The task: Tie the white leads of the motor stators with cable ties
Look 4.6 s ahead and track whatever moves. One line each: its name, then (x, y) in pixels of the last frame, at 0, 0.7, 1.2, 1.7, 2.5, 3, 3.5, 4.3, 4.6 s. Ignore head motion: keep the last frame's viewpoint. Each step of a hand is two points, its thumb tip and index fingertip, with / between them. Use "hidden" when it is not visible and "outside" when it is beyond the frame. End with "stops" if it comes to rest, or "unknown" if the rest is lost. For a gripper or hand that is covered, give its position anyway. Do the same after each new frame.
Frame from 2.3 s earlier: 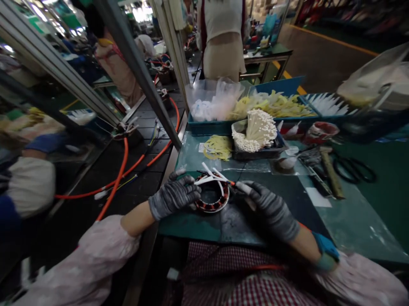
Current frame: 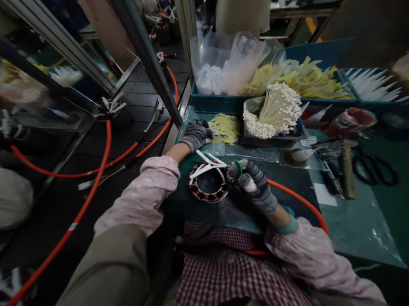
motor stator with white leads and orange cable: (209, 181) (209, 181) (209, 181) (205, 178) (215, 199) (228, 199) (227, 194) (236, 186) (217, 172)
curved green circuit board with wire: (237, 169) (249, 161) (215, 185) hidden hidden hidden (220, 211) (227, 205) (209, 181)
small yellow strip: (210, 136) (219, 192) hidden hidden hidden hidden hidden hidden hidden
left hand: (210, 141)/(211, 138) (211, 193)/(215, 190) (209, 205)/(217, 204) (209, 181)/(213, 160) unknown
right hand: (238, 175)/(230, 172) (251, 157)/(238, 166) (213, 193)/(208, 185) (204, 191)/(205, 186) (226, 224)/(214, 225) (231, 214)/(226, 192) (235, 208)/(228, 192) unknown

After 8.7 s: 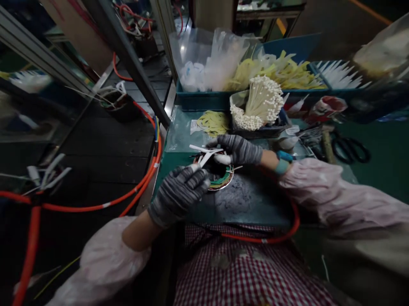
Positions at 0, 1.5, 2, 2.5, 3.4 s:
curved green circuit board with wire: (221, 179) (228, 176) (229, 176) (229, 175) (228, 166)
white cable tie: (236, 168) (242, 161) (243, 159) stops
white cable tie: hidden hidden hidden (230, 205) (223, 191)
left hand: (203, 184)/(208, 181) (226, 195)/(217, 184) (225, 194)/(216, 184) (223, 196)/(217, 184) (219, 195)/(218, 186)

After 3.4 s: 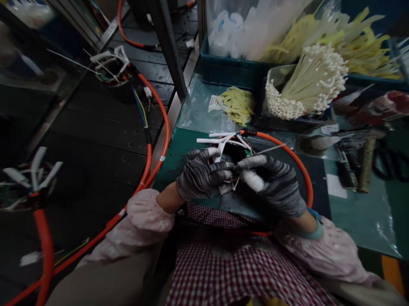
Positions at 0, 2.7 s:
right hand: (241, 170)/(238, 169) (262, 215)/(259, 206)

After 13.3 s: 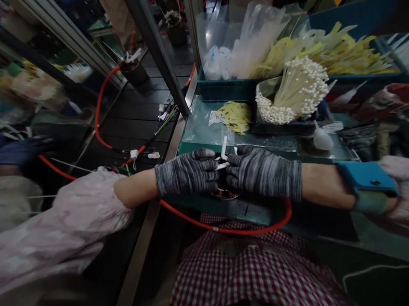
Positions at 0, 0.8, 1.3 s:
left hand: (210, 179)/(215, 188) (246, 177)/(252, 154) (265, 154)/(259, 146)

